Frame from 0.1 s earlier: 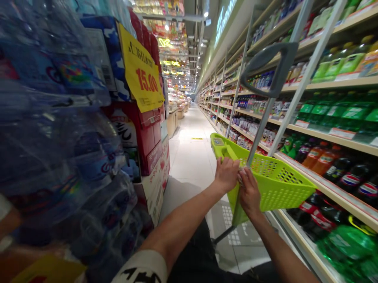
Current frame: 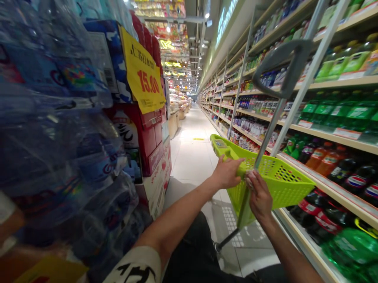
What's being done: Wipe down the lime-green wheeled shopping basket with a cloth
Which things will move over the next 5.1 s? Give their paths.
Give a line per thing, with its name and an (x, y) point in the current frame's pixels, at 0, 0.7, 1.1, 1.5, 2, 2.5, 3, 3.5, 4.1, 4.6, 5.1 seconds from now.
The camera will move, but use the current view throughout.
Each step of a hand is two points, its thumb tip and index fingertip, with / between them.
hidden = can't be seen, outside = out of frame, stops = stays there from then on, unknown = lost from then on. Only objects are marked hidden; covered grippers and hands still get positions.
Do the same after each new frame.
lime-green wheeled shopping basket: (260, 178) (244, 180) (249, 181) (251, 179) (254, 178) stops
small white cloth: (249, 177) (267, 177) (273, 176) (279, 174) (272, 172) (277, 172) (269, 170) (249, 164) (266, 168) (272, 170) (267, 168)
left hand: (240, 177)/(241, 162) (254, 180)/(249, 162) (245, 175)/(242, 159) (246, 173)/(249, 161) (270, 177)/(273, 167) (266, 173)/(274, 164) (260, 171)/(269, 165) (241, 165)/(249, 158) (256, 168)/(263, 162) (263, 171)/(271, 166) (260, 169)/(269, 162)
right hand: (250, 185)/(248, 174) (274, 183)/(265, 174) (281, 182)/(272, 171) (284, 180)/(275, 166) (272, 186)/(283, 165) (284, 191)/(288, 171) (287, 189)/(284, 174) (288, 187)/(285, 172) stops

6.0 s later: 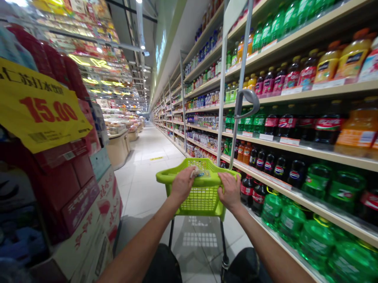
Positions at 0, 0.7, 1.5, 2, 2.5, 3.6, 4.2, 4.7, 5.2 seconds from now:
small white cloth: (194, 173) (201, 173) (163, 169) (171, 169) (177, 168) (197, 169) (200, 174) (231, 167) (208, 182)
left hand: (195, 175)/(197, 168) (198, 178)/(201, 170) (165, 173)/(167, 166) (176, 172)/(178, 166) (181, 171)/(183, 165) (196, 173)/(199, 167) (195, 186)/(193, 171) stops
right hand: (221, 186)/(217, 173) (222, 186)/(217, 173) (222, 186)/(218, 174) (223, 187)/(218, 173) (223, 187)/(218, 172) (228, 186)/(225, 170) (204, 180)/(198, 172) (235, 168)/(230, 166) (216, 186)/(208, 180)

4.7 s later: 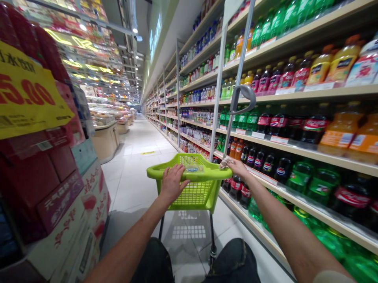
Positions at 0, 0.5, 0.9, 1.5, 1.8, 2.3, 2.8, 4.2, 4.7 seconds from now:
small white cloth: (224, 164) (202, 178) (203, 175) (212, 171) (203, 173) (202, 174) (205, 173) (200, 173) (196, 176)
left hand: (187, 179)/(186, 168) (187, 179)/(186, 169) (190, 178)/(188, 168) (192, 179)/(189, 168) (193, 179)/(190, 168) (186, 177)/(181, 168) (187, 178)/(183, 167) (183, 179)/(178, 171) (187, 182)/(182, 174)
right hand: (229, 164)/(224, 163) (210, 182)/(202, 176) (212, 180)/(205, 171) (217, 177)/(210, 168) (212, 177)/(204, 168) (211, 180)/(203, 170) (213, 179)/(205, 170) (208, 177)/(198, 168) (206, 179)/(196, 171)

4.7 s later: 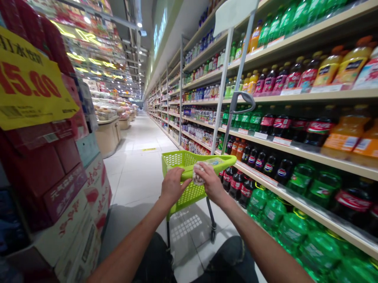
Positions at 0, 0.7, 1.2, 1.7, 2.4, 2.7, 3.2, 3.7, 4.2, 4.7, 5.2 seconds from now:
lime-green wheeled shopping basket: (189, 177) (189, 177) (190, 179) (193, 180) (198, 185) (201, 186) stops
small white cloth: (198, 173) (217, 167) (230, 173) (233, 176) (222, 182) (224, 183) (221, 184) (233, 202) (232, 207) (222, 201) (217, 202)
left hand: (189, 178)/(184, 171) (202, 183)/(197, 173) (206, 188)/(200, 172) (205, 192)/(200, 175) (194, 197)/(195, 181) (196, 200)/(197, 183) (196, 202)/(199, 184) (195, 204)/(198, 185) (196, 203)/(198, 184) (195, 204)/(198, 184) (192, 204)/(195, 185)
right hand: (208, 176)/(198, 168) (219, 176)/(210, 167) (237, 184)/(226, 170) (237, 180)/(228, 173) (228, 185)/(220, 179) (229, 187)/(221, 181) (228, 186)/(220, 181) (241, 207)/(232, 197) (242, 209)/(233, 199) (231, 201)/(223, 194) (221, 204)/(214, 199)

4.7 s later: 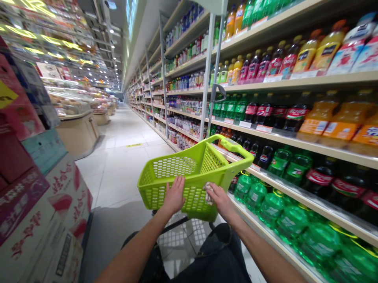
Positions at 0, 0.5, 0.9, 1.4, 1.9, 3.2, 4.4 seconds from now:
lime-green wheeled shopping basket: (188, 178) (191, 178) (191, 178) (194, 178) (196, 177) (192, 174) (188, 174)
small white cloth: (209, 193) (205, 194) (197, 207) (169, 204) (158, 201) (203, 182) (211, 170)
left hand: (182, 198)/(184, 178) (179, 199)/(182, 180) (171, 198)/(173, 181) (143, 201)/(149, 185) (139, 203)/(147, 186) (174, 193)/(180, 178) (188, 193)/(190, 176)
right hand: (219, 191)/(210, 185) (208, 195)/(201, 191) (202, 201)/(194, 196) (166, 206)/(161, 203) (161, 204)/(156, 200) (208, 189)/(201, 182) (217, 170)/(212, 166)

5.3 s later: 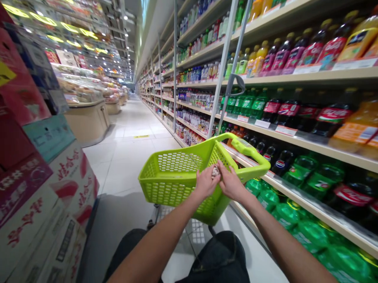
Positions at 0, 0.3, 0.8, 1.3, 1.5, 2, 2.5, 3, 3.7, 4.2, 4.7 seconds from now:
small white cloth: (215, 171) (199, 177) (184, 177) (169, 175) (175, 175) (181, 174) (181, 174) (181, 174) (163, 173) stops
left hand: (218, 174)/(217, 166) (196, 179)/(201, 173) (179, 182)/(186, 174) (164, 181)/(173, 174) (168, 180)/(175, 174) (172, 179)/(180, 173) (173, 180)/(180, 173) (172, 180)/(180, 173) (162, 180)/(169, 172) stops
right hand: (222, 180)/(217, 160) (227, 176)/(221, 158) (212, 183)/(206, 168) (209, 181)/(204, 169) stops

